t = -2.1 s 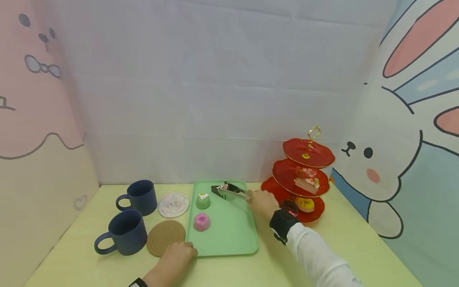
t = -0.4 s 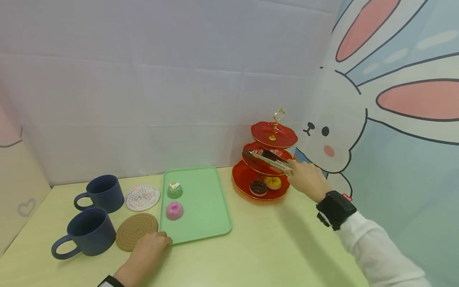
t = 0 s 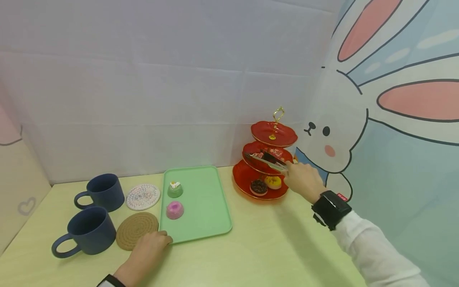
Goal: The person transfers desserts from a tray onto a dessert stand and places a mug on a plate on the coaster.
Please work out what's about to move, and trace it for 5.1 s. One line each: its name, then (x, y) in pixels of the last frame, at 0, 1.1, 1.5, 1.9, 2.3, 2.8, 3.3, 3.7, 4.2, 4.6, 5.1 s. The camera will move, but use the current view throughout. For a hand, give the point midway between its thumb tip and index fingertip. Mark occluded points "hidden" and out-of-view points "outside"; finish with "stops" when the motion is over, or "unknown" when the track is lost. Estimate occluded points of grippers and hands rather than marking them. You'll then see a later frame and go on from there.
metal serving tongs: (271, 162) (269, 162) (267, 160) (265, 161) (265, 159) (265, 159) (267, 158) (276, 161) (257, 186) (227, 201) (204, 211)
right hand: (284, 169) (280, 168) (281, 172) (281, 173) (280, 170) (280, 171) (281, 169) (289, 169) (271, 195) (239, 206) (215, 213)

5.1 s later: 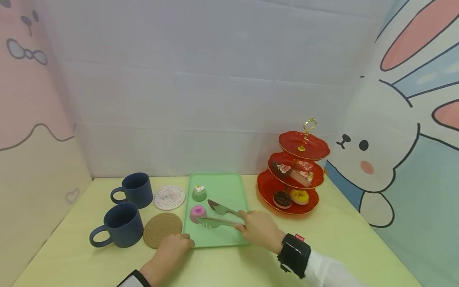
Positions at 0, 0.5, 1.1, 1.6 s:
metal serving tongs: (225, 218) (215, 214) (233, 195) (297, 157)
small pink cake: (198, 213) (198, 213) (216, 192) (272, 147)
right hand: (236, 221) (226, 218) (245, 202) (306, 168)

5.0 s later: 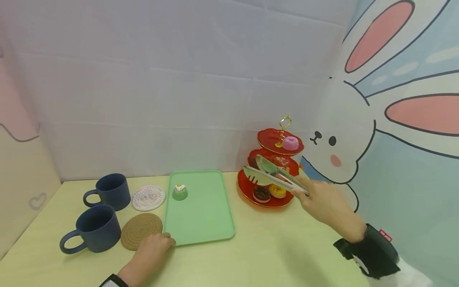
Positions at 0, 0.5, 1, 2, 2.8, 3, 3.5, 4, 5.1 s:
metal serving tongs: (278, 177) (253, 188) (227, 189) (201, 194) (198, 193) (199, 192) (201, 193) (200, 192) (251, 160)
small green cake with white topping: (180, 192) (180, 192) (180, 192) (180, 192) (181, 190) (182, 189) (184, 191) (183, 190) (229, 152)
right hand: (292, 186) (263, 195) (239, 196) (212, 199) (209, 198) (210, 197) (213, 199) (212, 199) (262, 171)

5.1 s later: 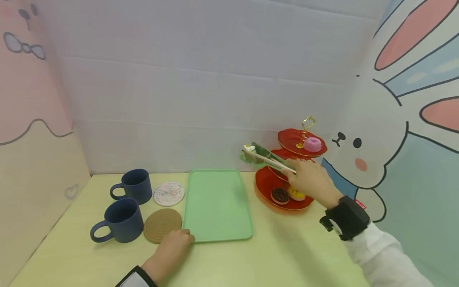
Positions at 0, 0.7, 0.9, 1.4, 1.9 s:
metal serving tongs: (271, 160) (309, 145) (314, 145) (318, 145) (319, 145)
small green cake with white topping: (250, 152) (291, 138) (295, 138) (298, 140) (298, 142)
right hand: (283, 173) (323, 157) (328, 157) (334, 154) (334, 152)

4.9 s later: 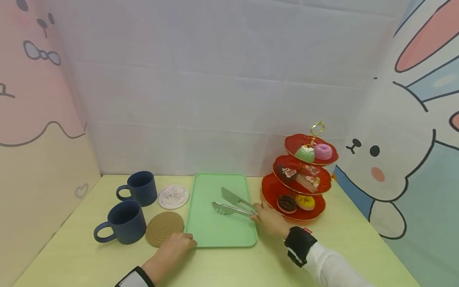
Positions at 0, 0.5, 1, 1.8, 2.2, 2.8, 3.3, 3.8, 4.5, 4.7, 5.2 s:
round brown woven coaster: (165, 229) (165, 229) (165, 229) (165, 229) (163, 229) (160, 252) (193, 284) (262, 271) (325, 246) (326, 246) (327, 249)
left hand: (191, 247) (191, 248) (192, 247) (186, 240) (163, 235) (157, 260) outside (252, 273) (314, 250) (316, 250) (262, 267)
right hand: (251, 214) (249, 214) (246, 211) (222, 205) (171, 228) (164, 253) (196, 284) (264, 274) (329, 256) (332, 254) (290, 235)

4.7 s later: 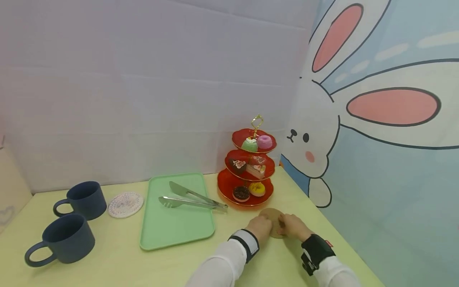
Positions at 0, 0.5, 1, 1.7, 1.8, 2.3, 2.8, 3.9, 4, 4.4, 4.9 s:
dark blue mug: (69, 238) (69, 238) (69, 238) (73, 228) (70, 234) (132, 268) (168, 260) (277, 210) stops
left hand: (267, 229) (219, 251) (73, 247) (73, 226) (73, 228) (133, 266) (164, 251) (131, 237) (130, 236) (124, 220) (128, 214)
right hand: (279, 229) (243, 219) (172, 236) (181, 243) (182, 241) (158, 232) (198, 236) (294, 216) (292, 217) (285, 200) (228, 209)

